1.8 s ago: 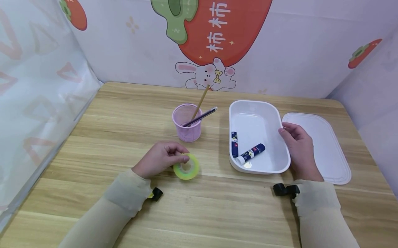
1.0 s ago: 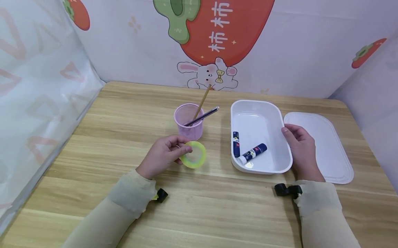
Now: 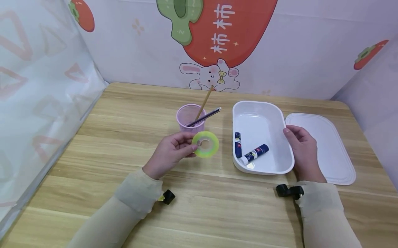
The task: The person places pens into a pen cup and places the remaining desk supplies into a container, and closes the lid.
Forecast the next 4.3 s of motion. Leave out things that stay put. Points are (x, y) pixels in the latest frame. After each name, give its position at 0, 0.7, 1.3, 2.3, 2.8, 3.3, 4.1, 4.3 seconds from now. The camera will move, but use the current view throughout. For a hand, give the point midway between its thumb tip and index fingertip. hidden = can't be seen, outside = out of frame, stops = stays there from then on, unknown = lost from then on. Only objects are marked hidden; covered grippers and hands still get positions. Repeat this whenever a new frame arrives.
yellow-green tape roll: (205, 145) (210, 142) (217, 141) (225, 145) (228, 146) (231, 149) (237, 150) (240, 151)
left hand: (199, 143) (203, 142) (210, 140) (217, 141) (221, 144) (224, 147) (231, 148) (233, 149)

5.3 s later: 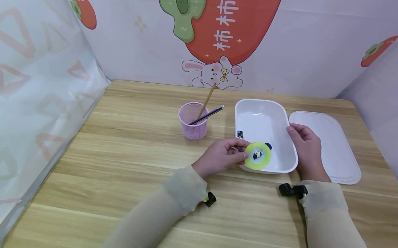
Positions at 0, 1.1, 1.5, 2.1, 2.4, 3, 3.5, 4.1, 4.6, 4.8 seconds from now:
yellow-green tape roll: (257, 156) (268, 163) (263, 151) (256, 155) (257, 159) stops
left hand: (251, 152) (262, 155) (256, 149) (255, 151) (255, 149) (243, 135) (223, 116) (189, 97) (171, 92) (173, 95)

